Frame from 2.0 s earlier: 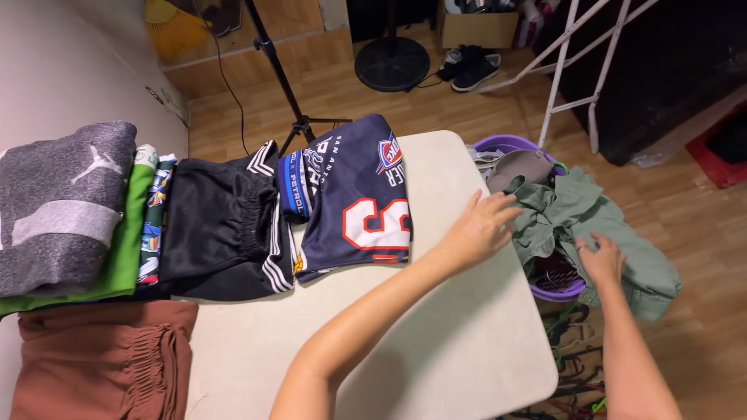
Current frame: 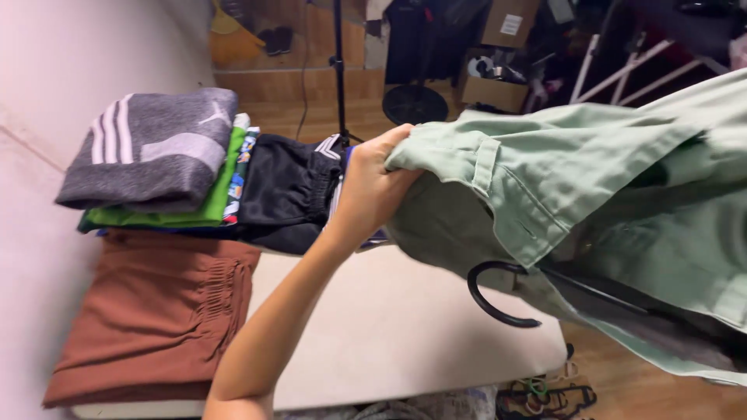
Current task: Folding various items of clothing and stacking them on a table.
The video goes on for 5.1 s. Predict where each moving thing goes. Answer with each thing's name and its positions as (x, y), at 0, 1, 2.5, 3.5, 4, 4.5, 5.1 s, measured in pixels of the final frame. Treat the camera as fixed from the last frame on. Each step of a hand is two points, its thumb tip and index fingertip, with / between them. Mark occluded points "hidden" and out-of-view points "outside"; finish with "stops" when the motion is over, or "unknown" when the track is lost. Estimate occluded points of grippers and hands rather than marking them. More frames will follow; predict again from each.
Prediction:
light green shorts: (595, 210) (390, 239) (375, 206) (356, 216) (365, 224) (378, 229) (399, 233)
black plastic hanger: (595, 301) (405, 235) (377, 138) (374, 185) (395, 191) (443, 249) (375, 299)
left hand: (428, 161)/(434, 137) (382, 152)/(364, 106) (304, 192)/(313, 165) (293, 219)/(304, 204) (313, 208)/(310, 167) (313, 204)/(327, 163) (387, 195)/(395, 182)

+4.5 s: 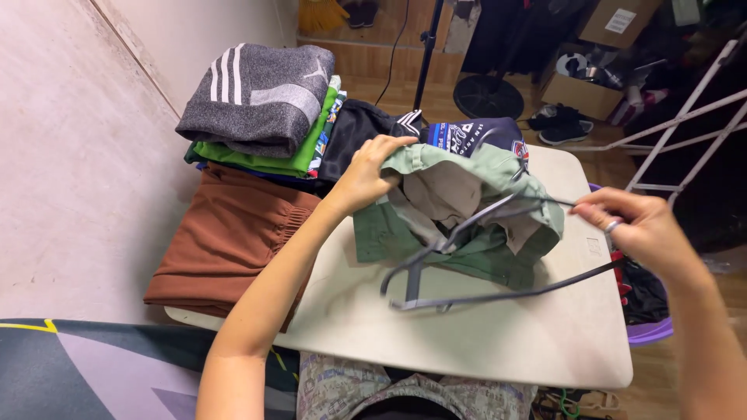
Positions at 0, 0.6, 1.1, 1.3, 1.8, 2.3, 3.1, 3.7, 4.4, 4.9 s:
light green shorts: (455, 212) (474, 220) (480, 235) (477, 236) (466, 228) (464, 238) (468, 232) (463, 233) (478, 237) (514, 136)
black plastic hanger: (514, 245) (438, 280) (464, 263) (447, 305) (512, 222) (745, 323) hidden hidden hidden hidden
left hand: (390, 178)/(413, 139) (465, 181)/(475, 169) (485, 213)/(498, 179) (487, 198)/(500, 195) (461, 159)/(470, 136) (465, 186)/(474, 166) (463, 189)/(465, 174) (456, 191)/(458, 172) (439, 208)/(443, 169) (342, 102)/(370, 87)
right hand: (579, 207)/(576, 206) (487, 257)/(506, 263) (544, 240)/(546, 261) (510, 266)/(523, 278) (569, 253)/(559, 278) (741, 380)/(738, 378) outside (636, 417)/(638, 418) (580, 263)/(570, 219) (725, 94)/(697, 97)

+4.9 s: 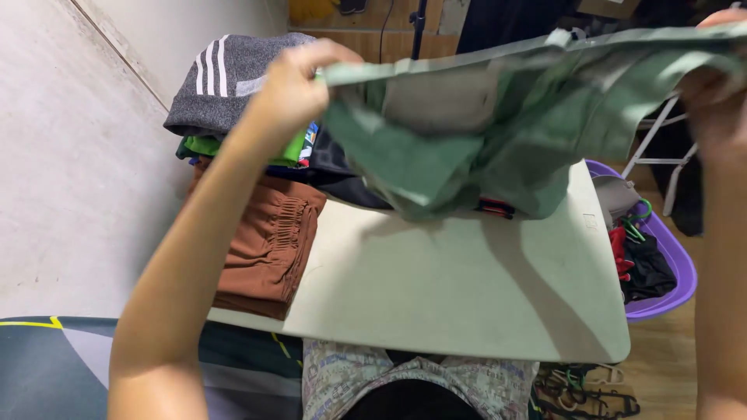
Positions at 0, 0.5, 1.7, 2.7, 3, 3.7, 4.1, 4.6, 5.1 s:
light green shorts: (502, 117) (591, 128) (446, 203) (457, 191) (453, 203) (469, 203) (522, 157) (478, 159) (476, 168)
left hand: (324, 89)/(352, 72) (394, 110)/(395, 27) (324, 183)/(315, 181) (335, 187)/(348, 158) (330, 182)/(338, 166) (351, 149)/(349, 153) (387, 69)/(382, 78) (475, 141)/(483, 121) (461, 139)/(461, 120)

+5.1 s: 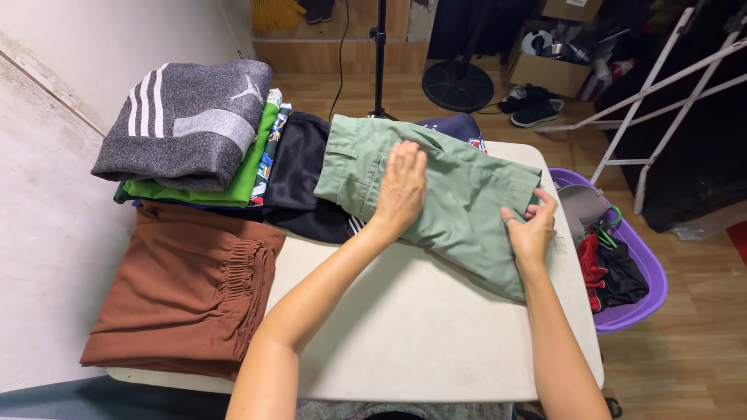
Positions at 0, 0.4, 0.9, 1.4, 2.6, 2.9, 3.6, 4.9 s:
light green shorts: (441, 198) (441, 198) (447, 228) (417, 245) (422, 239) (425, 235) (422, 230) (433, 240)
left hand: (423, 173)/(421, 153) (417, 159)/(416, 143) (415, 199)/(394, 168) (331, 299)/(319, 280) (348, 300)/(351, 290) (378, 285)/(382, 273) (393, 274)/(396, 266) (336, 295)/(346, 277)
right hand: (500, 210)/(532, 191) (521, 197)/(522, 183) (456, 362)/(449, 350) (451, 339)/(437, 313) (351, 296)/(349, 290) (352, 301)/(349, 295) (371, 304)/(364, 295) (390, 266)/(389, 251)

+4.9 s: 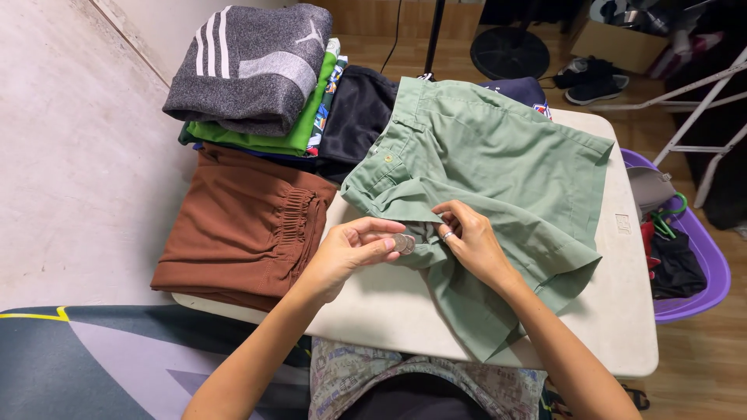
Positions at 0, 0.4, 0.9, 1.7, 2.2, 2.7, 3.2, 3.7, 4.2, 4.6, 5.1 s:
light green shorts: (484, 204) (498, 202) (498, 204) (481, 201) (468, 212) (453, 210) (447, 210) (450, 210) (450, 211) (453, 216) (460, 221)
silver coin: (402, 244) (373, 228) (350, 207) hidden hidden hidden hidden hidden hidden hidden hidden
left hand: (392, 243)/(401, 229) (368, 231)/(373, 217) (350, 202)/(352, 198) (352, 184)/(367, 175) (417, 167)/(427, 142) (503, 155)/(509, 119) (481, 128)/(477, 87) (508, 168)/(505, 135) (451, 136)/(443, 107) (445, 164)/(450, 152) (475, 184)/(459, 183)
right hand: (439, 225)/(439, 211) (496, 198)/(493, 190) (512, 203)/(510, 196) (455, 229)/(457, 206) (505, 206)/(502, 194) (523, 181)/(532, 160) (556, 176)/(591, 158) (604, 166)/(588, 151) (558, 173)/(514, 162) (638, 168)/(581, 153) (618, 171)/(616, 154)

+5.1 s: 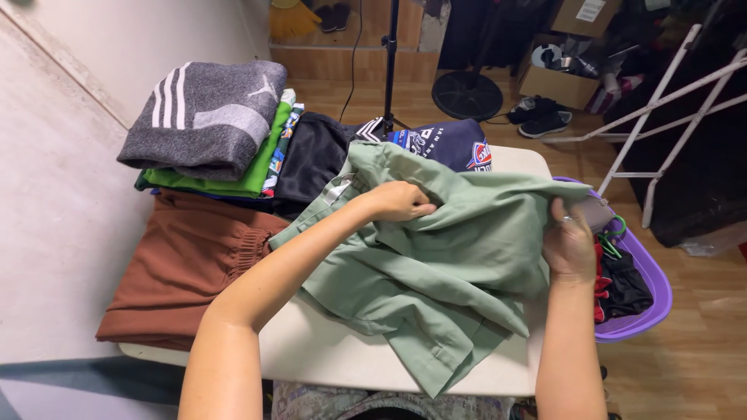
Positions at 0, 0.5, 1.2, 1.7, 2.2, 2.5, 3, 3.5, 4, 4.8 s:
light green shorts: (420, 251) (454, 242) (417, 248) (474, 234) (511, 191) (440, 244) (454, 235) (450, 245) (475, 188) (452, 192)
left hand: (432, 215)/(419, 214) (458, 209)/(455, 176) (352, 197)/(373, 157) (391, 183)/(386, 148) unknown
right hand: (556, 200)/(552, 185) (619, 192)/(626, 174) (531, 209)/(528, 196) (666, 196)/(686, 180) (693, 44)/(714, 18) (602, 159)/(619, 168) (531, 346)/(549, 336) (626, 375)/(635, 353) (649, 141)/(665, 131) (517, 146)/(525, 137)

